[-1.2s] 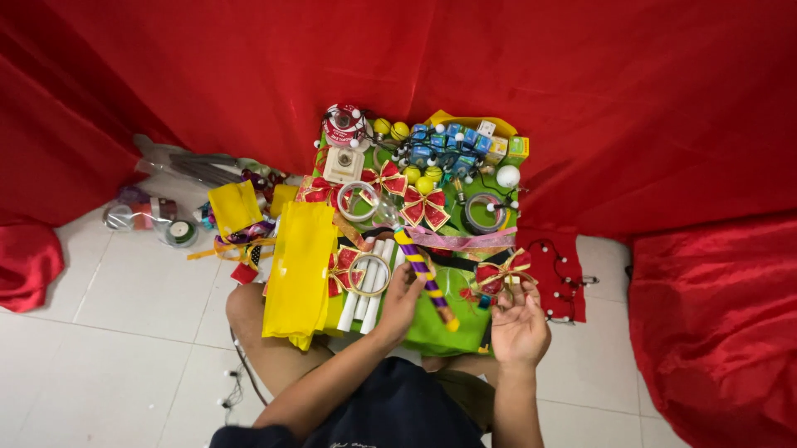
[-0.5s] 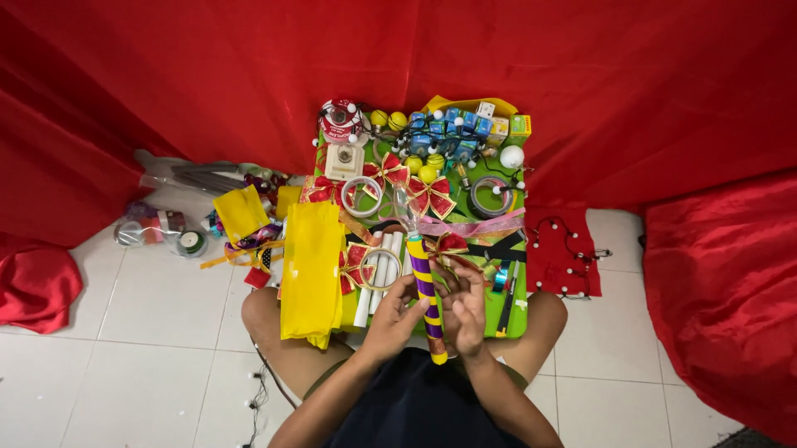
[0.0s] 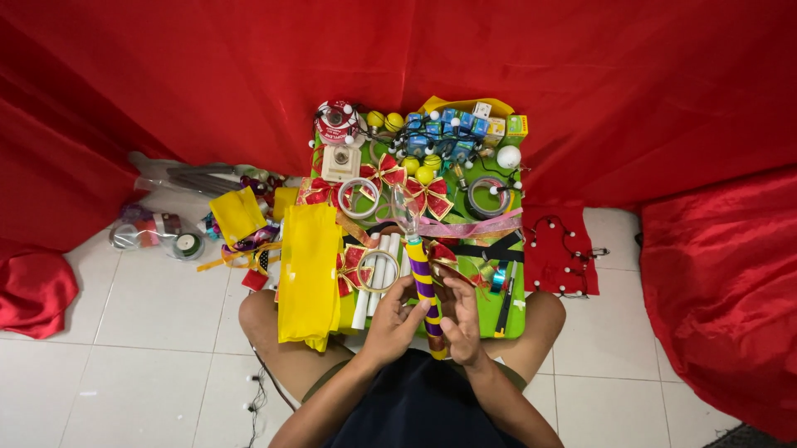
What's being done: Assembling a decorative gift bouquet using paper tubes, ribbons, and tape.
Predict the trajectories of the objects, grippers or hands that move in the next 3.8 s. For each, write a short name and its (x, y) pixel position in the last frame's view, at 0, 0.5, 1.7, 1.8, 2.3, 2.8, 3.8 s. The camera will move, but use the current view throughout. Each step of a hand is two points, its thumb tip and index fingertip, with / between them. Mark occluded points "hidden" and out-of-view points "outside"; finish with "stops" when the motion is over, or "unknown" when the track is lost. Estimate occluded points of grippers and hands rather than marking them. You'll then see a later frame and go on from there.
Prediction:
right hand: (444, 324)/(448, 286) (439, 323)/(446, 285) (432, 321)/(446, 271) (431, 320)/(447, 272) (430, 319)/(443, 273) (426, 319)/(439, 278) (425, 311)/(439, 276)

